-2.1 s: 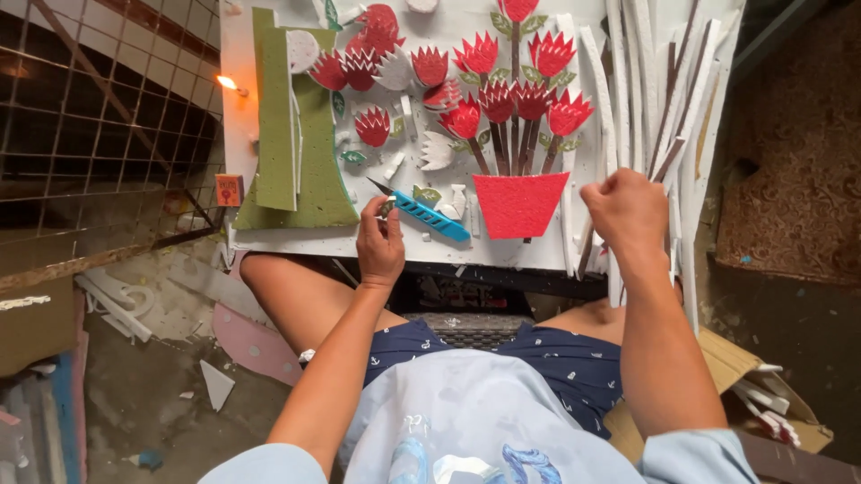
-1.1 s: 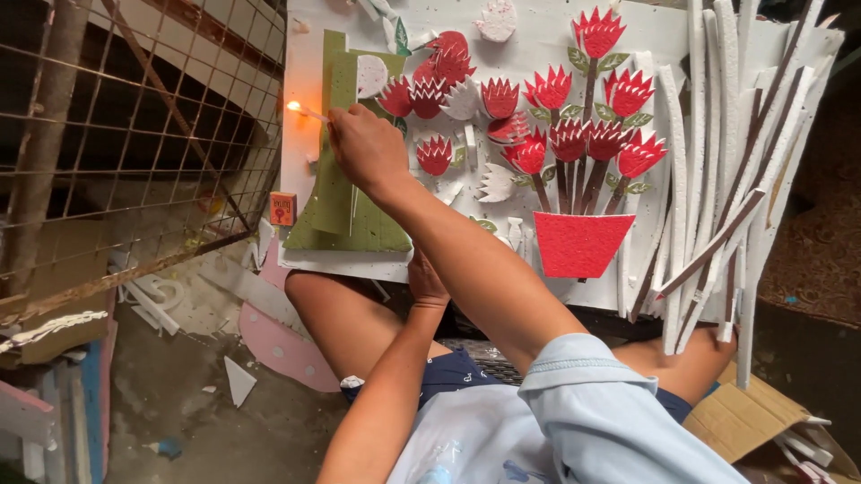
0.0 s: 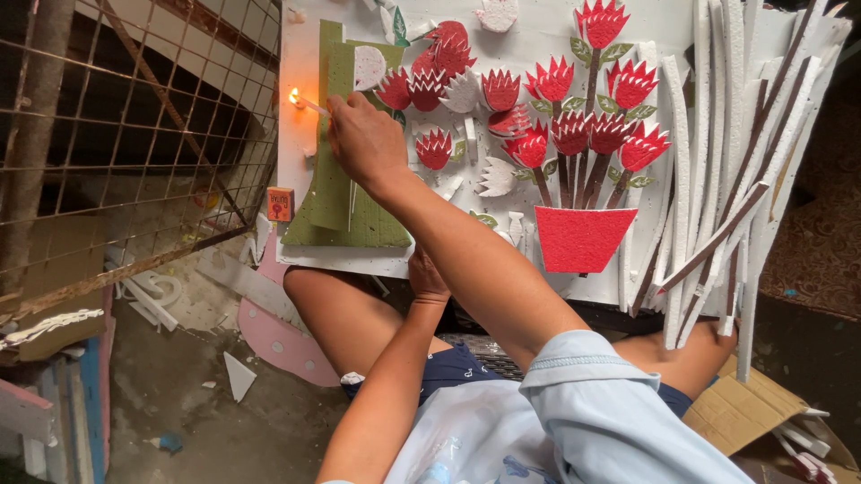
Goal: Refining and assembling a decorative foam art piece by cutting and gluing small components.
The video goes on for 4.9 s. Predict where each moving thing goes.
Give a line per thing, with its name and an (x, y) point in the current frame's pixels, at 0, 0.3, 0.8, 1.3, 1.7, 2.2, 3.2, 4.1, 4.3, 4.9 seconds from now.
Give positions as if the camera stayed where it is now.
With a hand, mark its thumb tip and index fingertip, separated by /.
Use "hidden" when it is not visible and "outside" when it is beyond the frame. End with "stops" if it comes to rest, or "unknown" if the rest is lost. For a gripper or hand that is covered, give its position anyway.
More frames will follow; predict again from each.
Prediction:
translucent glue stick: (313, 106) (314, 106) (399, 168) (479, 226) (574, 219) (576, 221) (602, 181) (591, 174) stops
small green foam leaf: hidden hidden (443, 228) (453, 229) (453, 229) (453, 228) (558, 166) stops
left hand: (444, 243)/(423, 221) (446, 241)/(423, 217) (450, 232)/(442, 217) (454, 235)/(452, 219) (455, 234)/(453, 219) (453, 233)/(451, 218) (551, 174)/(555, 159) (556, 166)/(558, 153) (556, 168)/(554, 159) (557, 170)/(554, 165)
right hand: (337, 126)/(335, 119) (342, 126)/(337, 117) (512, 205)/(503, 193) (494, 227)/(486, 225) (494, 226)/(487, 226) (497, 234)/(486, 233) (582, 183)/(581, 166) (573, 178)/(573, 162) (569, 175)/(570, 162) (577, 182)/(568, 164)

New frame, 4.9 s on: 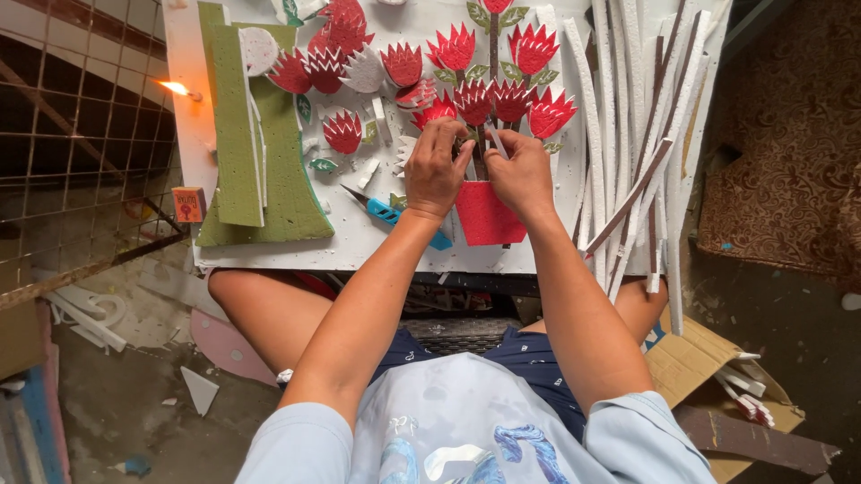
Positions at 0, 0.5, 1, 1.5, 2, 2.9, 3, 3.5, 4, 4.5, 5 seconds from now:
blue utility knife: (386, 212) (386, 212) (386, 212) (386, 212) (386, 212) (396, 225) (393, 224) (450, 273) (432, 294) (413, 268) (409, 264)
translucent glue stick: (496, 142) (496, 144) (518, 153) (554, 219) (541, 241) (525, 267) stops
pointed green foam leaf: (397, 200) (397, 200) (397, 200) (397, 200) (403, 199) (376, 199) (368, 204) (375, 235) (383, 234) (388, 230) (390, 226)
left hand: (471, 142)/(464, 136) (475, 141)/(466, 139) (456, 155)/(447, 151) (386, 236)/(383, 229) (406, 205)/(403, 193) (380, 203)/(370, 197) (370, 209)/(356, 195) (385, 244)/(369, 229) (390, 238)/(379, 226) (389, 236)/(388, 229) (388, 234)/(388, 226)
right hand: (489, 152)/(479, 135) (487, 158)/(478, 138) (505, 168)/(502, 140) (548, 248)/(550, 235) (531, 240)/(545, 221) (409, 238)/(405, 231) (410, 233)/(403, 230) (459, 288)/(454, 256) (440, 308)/(437, 279) (425, 284)/(418, 255) (423, 284)/(416, 252)

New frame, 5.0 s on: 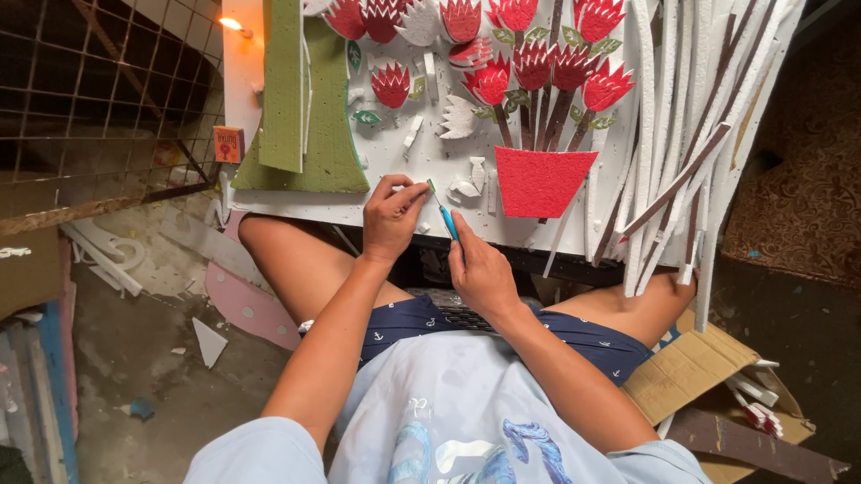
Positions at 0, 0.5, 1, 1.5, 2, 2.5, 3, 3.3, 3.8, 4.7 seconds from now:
blue utility knife: (448, 222) (451, 207) (454, 204) (463, 220) (522, 260) (502, 249) (597, 199) (617, 93) (542, 127) (557, 223)
pointed green foam leaf: (426, 187) (431, 179) (430, 180) (431, 180) (436, 193) (463, 257) (551, 200) (562, 112) (499, 155) (446, 165)
left hand: (424, 195)/(425, 187) (428, 185)/(430, 180) (429, 184)/(428, 186) (429, 184)/(428, 186) (435, 206)/(432, 192) (465, 240)/(460, 239) (461, 199)/(456, 175) (462, 208)/(457, 197) (489, 167)/(487, 151) (443, 178)/(436, 174)
right hand: (456, 246)/(451, 214) (458, 238)/(454, 203) (458, 235)/(455, 202) (463, 245)/(461, 211) (479, 267)/(485, 262) (466, 265)/(470, 249) (554, 208)/(556, 196) (570, 114)/(576, 107) (502, 152)/(511, 131) (529, 229)/(520, 219)

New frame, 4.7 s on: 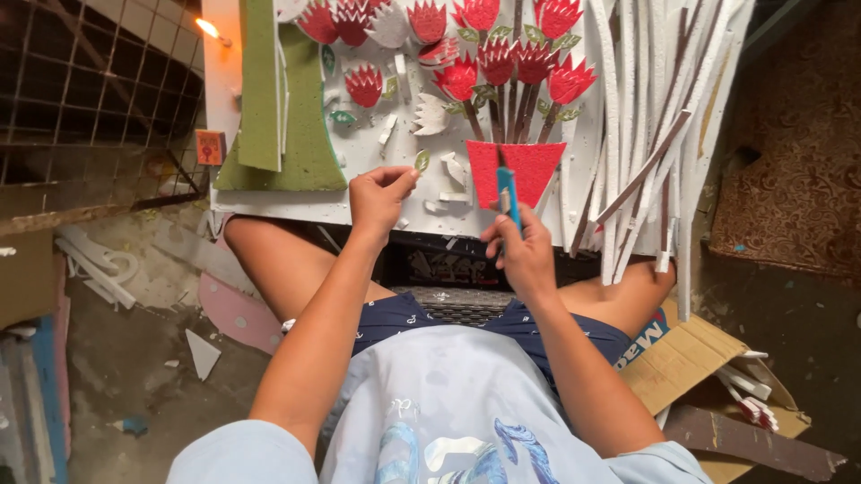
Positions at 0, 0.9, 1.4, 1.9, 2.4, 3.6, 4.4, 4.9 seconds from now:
blue utility knife: (509, 196) (441, 213) (443, 212) (449, 217) (449, 214) (437, 205) stops
pointed green foam leaf: (421, 161) (409, 175) (405, 171) (411, 171) stops
left hand: (418, 173)/(412, 170) (403, 173)/(396, 160) (419, 184)/(404, 165) (399, 179)/(392, 161) (407, 174)/(411, 156) (411, 168)/(404, 153) stops
right hand: (500, 217)/(492, 209) (445, 235)/(439, 199) (447, 233)/(443, 198) (452, 238)/(449, 203) (454, 235)/(448, 200) (446, 228)/(438, 194) stops

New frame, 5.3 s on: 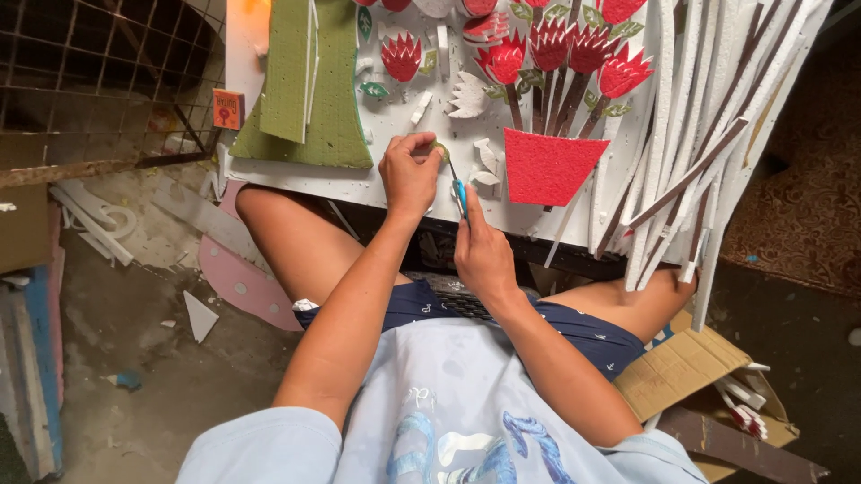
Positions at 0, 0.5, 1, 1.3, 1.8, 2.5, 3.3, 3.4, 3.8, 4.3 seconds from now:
blue utility knife: (460, 196) (460, 199) (484, 196) (473, 157) (483, 204) (479, 209) (467, 207) (468, 208) (467, 207) (463, 201)
pointed green foam leaf: (441, 153) (443, 153) (442, 162) (448, 171) (440, 165) (438, 156) (443, 147) stops
left hand: (439, 151)/(432, 137) (440, 149)/(434, 135) (437, 162)/(435, 146) (446, 171)/(443, 153) (438, 163)/(437, 146) (440, 166)/(428, 137) (450, 155)/(439, 138) (450, 155)/(439, 137) (453, 157)/(443, 140) (453, 158)/(445, 142)
right hand: (466, 225)/(466, 187) (463, 230)/(467, 189) (469, 215)/(476, 194) (449, 179)/(468, 158) (463, 222)/(477, 201) (478, 226)/(480, 201) (472, 202)/(470, 181) (474, 202)/(470, 181) (473, 201)/(469, 181) (468, 195)/(466, 176)

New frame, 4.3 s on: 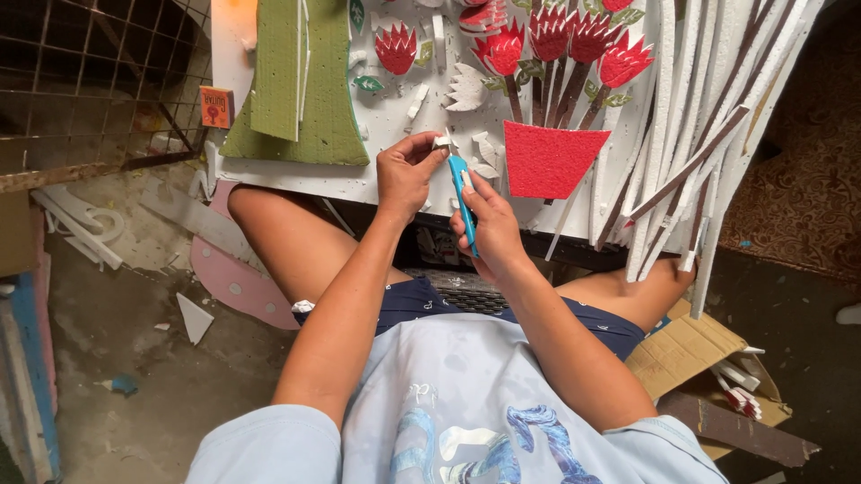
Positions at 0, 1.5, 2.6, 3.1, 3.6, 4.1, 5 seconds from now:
blue utility knife: (461, 195) (455, 187) (449, 171) (481, 136) (487, 139) (565, 138) (534, 107)
pointed green foam leaf: (441, 141) (445, 146) (445, 142) (452, 146) (444, 147) (516, 156) (498, 133)
left hand: (450, 150)/(441, 134) (448, 153)/(439, 139) (446, 150)/(434, 139) (454, 151)/(439, 133) (445, 153)/(434, 125) (522, 166)/(513, 149) (483, 147)/(493, 131)
right hand: (467, 189)/(464, 169) (457, 190)/(455, 167) (460, 211)/(456, 165) (471, 165)/(479, 144) (470, 171)/(477, 146) (532, 156)/(544, 148) (504, 131)/(521, 115)

